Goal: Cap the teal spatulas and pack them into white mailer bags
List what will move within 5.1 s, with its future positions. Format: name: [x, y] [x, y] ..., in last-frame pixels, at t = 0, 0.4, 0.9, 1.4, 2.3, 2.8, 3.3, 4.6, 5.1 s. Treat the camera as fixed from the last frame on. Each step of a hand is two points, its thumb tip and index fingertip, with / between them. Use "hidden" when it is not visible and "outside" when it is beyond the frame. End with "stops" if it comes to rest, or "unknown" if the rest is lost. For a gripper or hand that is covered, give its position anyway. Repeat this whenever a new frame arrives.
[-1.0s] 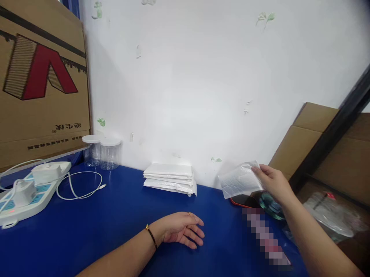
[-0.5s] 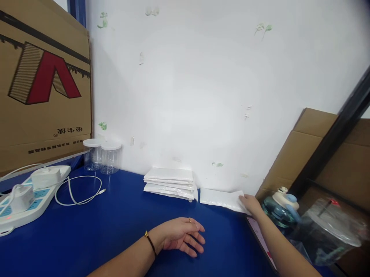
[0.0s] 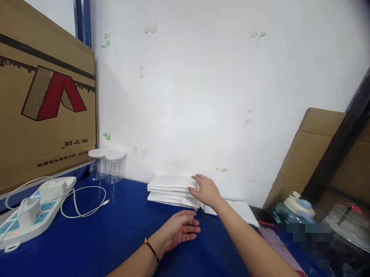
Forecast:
white mailer bag: [172, 182] [172, 177] [194, 220] [176, 214] [177, 200] [184, 199] [163, 181] [121, 224] [125, 222]
teal spatula: hidden hidden hidden hidden hidden hidden hidden [172, 235] [204, 241]
left hand: [195, 218]/[195, 214] [188, 202]/[193, 202] [173, 193]/[184, 187] [162, 190]/[168, 188] [175, 176]/[178, 173] [188, 174]/[188, 170] [167, 159]/[173, 156] [161, 236]/[178, 215] [190, 235]/[191, 232]
right hand: [191, 188]/[192, 179] [194, 177]/[189, 174] [216, 230]/[210, 229] [223, 242]/[214, 215] [205, 267]/[204, 222] [200, 252]/[201, 220] [204, 247]/[200, 226] [209, 253]/[203, 229] [237, 265]/[225, 248]

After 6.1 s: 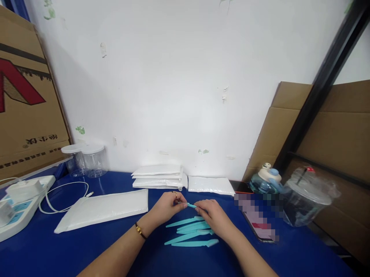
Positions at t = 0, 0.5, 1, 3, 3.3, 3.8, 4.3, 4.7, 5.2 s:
teal spatula: [193, 206] [211, 201] [213, 202] [213, 202] [213, 202] [214, 200] [207, 213] [206, 213] [204, 211]
teal spatula: hidden hidden [175, 208] [216, 204] [213, 204] [215, 205] [215, 182] [205, 199] [202, 204]
clear plastic cap: [187, 205] [187, 208] [193, 214] stops
left hand: [187, 205]/[185, 206] [187, 208]/[188, 205] [169, 210]/[169, 211] [198, 213]/[198, 212] [196, 207]/[196, 202] [203, 203]/[203, 201] [193, 197]/[197, 198] [187, 200]/[192, 196] [190, 204]/[190, 203]
right hand: [196, 207]/[190, 208] [217, 202]/[213, 200] [203, 201]/[199, 199] [226, 203]/[226, 203] [225, 207]/[224, 206] [222, 202]/[221, 204] [226, 190]/[225, 192] [217, 204]/[216, 206] [214, 207]/[213, 206]

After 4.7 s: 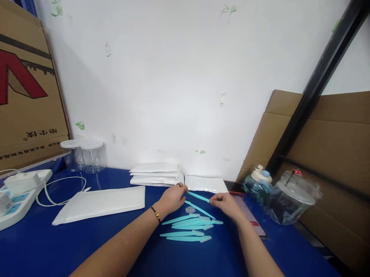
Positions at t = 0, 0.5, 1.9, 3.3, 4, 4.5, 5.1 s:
teal spatula: [200, 210] [199, 208] [151, 205] hidden hidden hidden hidden
teal spatula: [200, 197] [197, 202] [152, 202] hidden hidden hidden hidden
teal spatula: [180, 219] [180, 219] [193, 208] [179, 204] hidden hidden hidden
teal spatula: [205, 222] [205, 222] [205, 222] [187, 215] [175, 206] hidden hidden
teal spatula: hidden hidden hidden [191, 225] [194, 224] [178, 205] hidden
clear plastic cap: [190, 210] [190, 210] [203, 201] hidden [202, 203] [202, 203] hidden
left hand: [183, 198]/[187, 193] [185, 201]/[185, 200] [183, 211]/[182, 208] [176, 213]/[175, 216] [171, 204]/[170, 204] [166, 202]/[167, 206] [180, 217]/[181, 216]
right hand: [210, 202]/[210, 204] [208, 205]/[207, 204] [208, 202]/[205, 201] [199, 215]/[199, 216] [215, 224]/[215, 220] [207, 210]/[208, 210] [200, 219]/[202, 218]

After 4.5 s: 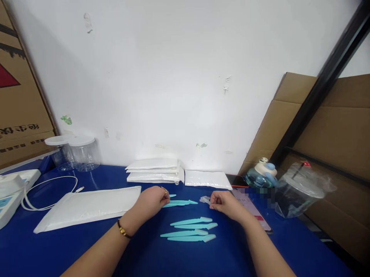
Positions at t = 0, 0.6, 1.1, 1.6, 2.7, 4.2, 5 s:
teal spatula: [191, 222] [189, 218] [181, 203] [175, 203] hidden hidden hidden
teal spatula: [196, 226] [196, 226] [196, 226] [193, 226] [180, 204] hidden hidden
teal spatula: [191, 239] [191, 239] [191, 239] [191, 239] [191, 239] [184, 217] [189, 223]
clear plastic cap: hidden hidden hidden hidden [210, 241] [215, 206] [207, 223]
left hand: [166, 201]/[168, 205] [182, 217]/[183, 215] [171, 204]/[172, 209] [172, 207]/[174, 205] [181, 222]/[180, 217] [178, 216]/[177, 220] [182, 220]/[180, 223]
right hand: [210, 207]/[211, 207] [203, 217]/[205, 217] [207, 208]/[209, 208] [211, 233]/[210, 225] [202, 233]/[202, 228] [219, 210]/[219, 212] [210, 223]/[210, 221]

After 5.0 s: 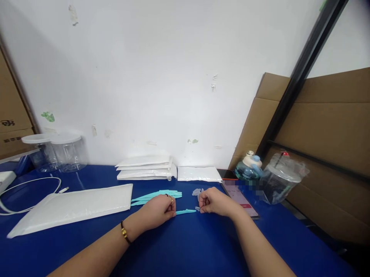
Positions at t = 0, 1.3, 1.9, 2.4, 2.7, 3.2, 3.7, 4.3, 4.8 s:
teal spatula: [182, 212] [175, 227] stops
teal spatula: hidden [166, 198] [171, 196] [170, 203] [167, 217] stops
clear plastic cap: [198, 209] [187, 227] stops
clear plastic cap: hidden [201, 195] [188, 191] [181, 200] [188, 209] stops
clear plastic cap: hidden hidden hidden hidden hidden [198, 199] [194, 197] [190, 195] [185, 196]
left hand: [174, 212]/[173, 215] [159, 198]/[159, 201] [173, 190]/[167, 199] [176, 195]/[172, 205] [166, 205]/[165, 202] [160, 207]/[159, 208] [162, 205]/[163, 207] [167, 203]/[166, 205] [169, 203]/[168, 205]
right hand: [202, 213]/[202, 211] [204, 199]/[205, 200] [194, 191]/[191, 192] [186, 200]/[184, 201] [192, 209]/[191, 210] [202, 199]/[198, 201] [197, 203]/[194, 202] [191, 190]/[191, 193] [187, 190]/[190, 196]

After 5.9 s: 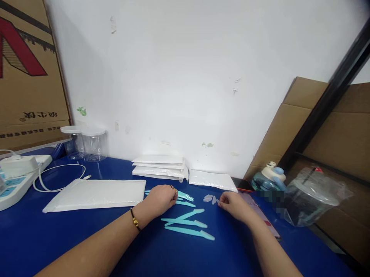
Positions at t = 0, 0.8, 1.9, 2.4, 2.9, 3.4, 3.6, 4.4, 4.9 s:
teal spatula: [182, 203] [186, 204] [192, 220] stops
teal spatula: hidden hidden [175, 194] [173, 184] [178, 183] [179, 180] [181, 182] stops
clear plastic cap: [219, 202] [200, 206] [208, 233] stops
clear plastic cap: hidden hidden [206, 193] [206, 193] [201, 198] [202, 187] [199, 189] stops
left hand: [173, 202]/[174, 203] [178, 204]/[177, 205] [163, 197]/[166, 197] [173, 185]/[173, 186] [179, 180]/[175, 181] [177, 178]/[175, 176] [180, 180]/[177, 179] [182, 182]/[180, 183] [182, 181]/[180, 182]
right hand: [219, 203]/[221, 205] [202, 207]/[202, 208] [211, 203]/[208, 204] [209, 198]/[205, 195] [203, 196]/[201, 192] [206, 187]/[204, 189] [204, 188]/[202, 192] stops

